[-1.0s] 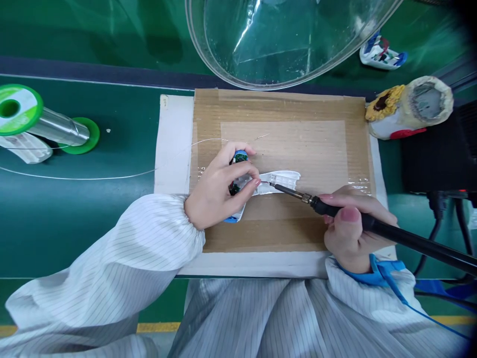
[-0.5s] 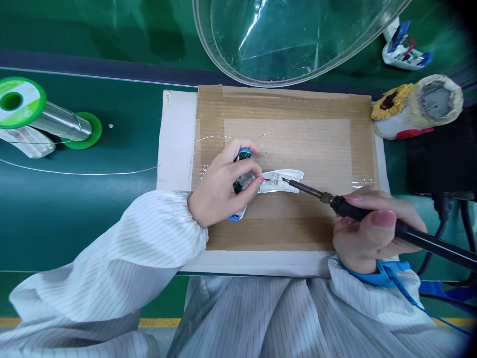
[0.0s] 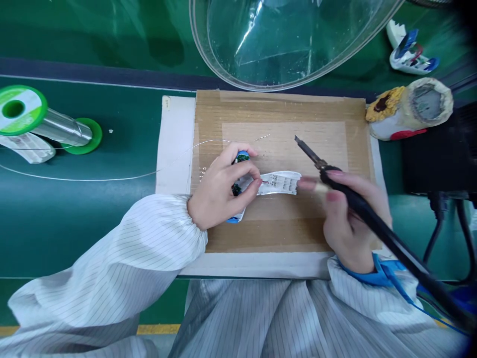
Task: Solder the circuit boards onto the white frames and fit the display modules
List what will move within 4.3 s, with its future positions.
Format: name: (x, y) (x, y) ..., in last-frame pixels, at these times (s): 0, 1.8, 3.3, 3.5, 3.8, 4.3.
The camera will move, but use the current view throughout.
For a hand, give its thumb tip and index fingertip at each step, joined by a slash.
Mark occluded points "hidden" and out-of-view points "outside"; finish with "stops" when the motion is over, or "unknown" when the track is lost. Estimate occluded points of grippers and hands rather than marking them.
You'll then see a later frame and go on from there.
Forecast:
black soldering iron: (350, 197) (349, 196) hidden (331, 202) (384, 211) (330, 227)
white plastic frame with circuit board: (252, 187) (251, 188) outside stops
white plastic frame with circuit board: (27, 148) (27, 148) outside outside (221, 254) (254, 208)
thin silver solder wire: (154, 172) (154, 172) (154, 172) (154, 172) (154, 172) (151, 156)
left hand: (256, 179)/(259, 185) (256, 178)/(257, 184) outside/(15, 171) outside (210, 271)/(233, 240) (251, 135)/(251, 142)

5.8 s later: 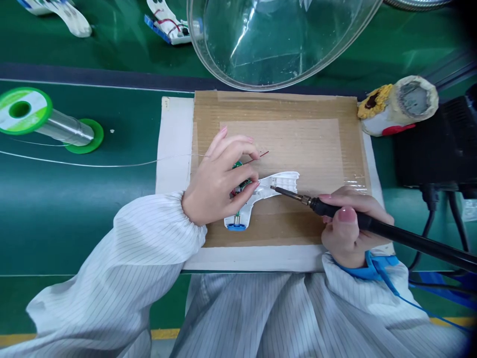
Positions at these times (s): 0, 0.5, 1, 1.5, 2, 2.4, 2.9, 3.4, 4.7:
black soldering iron: hidden hidden (344, 213) (377, 191) (318, 197) (317, 195) (357, 219) (358, 216) (357, 205)
thin silver solder wire: (155, 161) (156, 161) (156, 161) (91, 164) (153, 164) stops
left hand: (254, 181)/(253, 186) (253, 174)/(256, 180) (255, 174)/(256, 181) (251, 139)/(246, 145) (277, 168)/(280, 177) (263, 177)/(267, 181) (263, 181)/(264, 185) stops

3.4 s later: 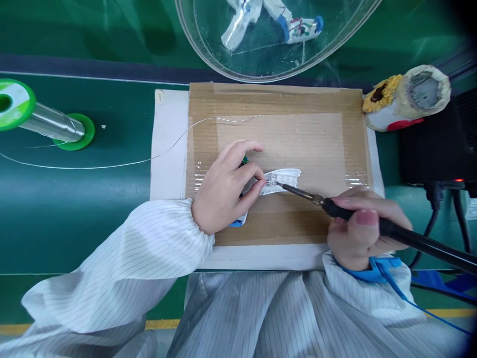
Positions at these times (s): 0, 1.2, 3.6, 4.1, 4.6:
black soldering iron: (359, 218) (359, 206) (401, 165) hidden hidden
white plastic frame with circuit board: (253, 187) (252, 189) outside stops
left hand: (262, 179)/(263, 183) (259, 178)/(261, 186) outside (41, 8)/outside unknown
right hand: (363, 210)/(331, 202) (347, 197)/(322, 189) (367, 157)/(393, 138) unknown

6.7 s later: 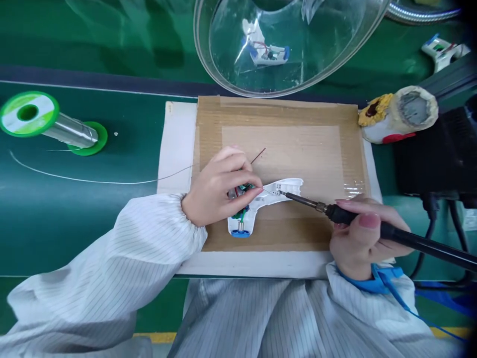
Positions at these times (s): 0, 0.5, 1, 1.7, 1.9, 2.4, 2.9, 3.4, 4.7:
black soldering iron: (361, 223) (353, 222) (361, 222) (351, 219) (350, 221) (338, 205) (320, 207) (362, 222) (325, 207)
thin silver solder wire: (158, 179) (159, 178) (159, 180) (159, 182) (159, 178) (81, 183) (161, 178) stops
left hand: (259, 186)/(258, 192) (258, 183)/(258, 189) (262, 181)/(261, 184) (265, 182)/(264, 187) (257, 169)/(257, 172) (269, 163)/(268, 163) (269, 186)/(273, 193) (262, 190)/(263, 195) (261, 189)/(264, 195)
right hand: (363, 211)/(333, 206) (347, 211)/(323, 204) (358, 217)/(336, 201) (340, 207)/(324, 199) (338, 208)/(321, 203) (308, 194)/(314, 175) (291, 194)/(291, 174) (361, 218)/(338, 200) (291, 196)/(297, 175)

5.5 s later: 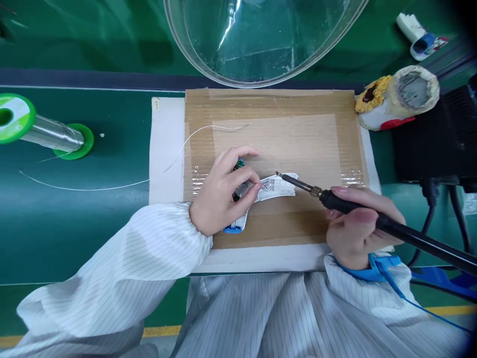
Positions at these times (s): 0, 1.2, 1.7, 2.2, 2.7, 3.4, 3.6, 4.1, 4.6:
black soldering iron: (358, 212) hidden hidden (352, 194) (317, 194) (378, 197) (387, 200) (427, 231) (441, 237)
white plastic frame with circuit board: (250, 193) (251, 192) (250, 192) (250, 192) (251, 191) (247, 214) (247, 218) (249, 227) (247, 231)
left hand: (257, 184)/(258, 190) (257, 184)/(259, 191) (257, 184)/(259, 192) (257, 184)/(260, 191) (257, 183)/(260, 191) (268, 194)/(259, 201) (266, 196)/(257, 204) (267, 208)/(256, 215) (267, 215)/(252, 222)

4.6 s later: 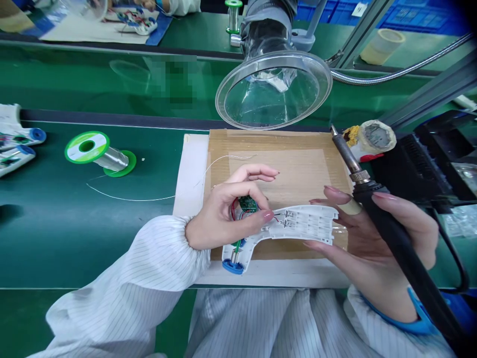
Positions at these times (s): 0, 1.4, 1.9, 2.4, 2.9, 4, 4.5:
black soldering iron: (386, 224) (337, 227) (330, 221) hidden hidden (336, 222) (335, 222)
white plastic frame with circuit board: (265, 227) (257, 203) (257, 205) stops
thin silver solder wire: (175, 196) (178, 194) (181, 197) (183, 201) (183, 209) stops
left hand: (278, 217)/(267, 222) (255, 194)/(259, 200) (258, 191)/(261, 198) (254, 184)/(264, 182) (262, 196)/(262, 202) (262, 197)/(264, 204) (262, 198)/(263, 206)
right hand: (304, 242)/(373, 201) (326, 220)/(314, 215) (322, 217)/(310, 209) unknown

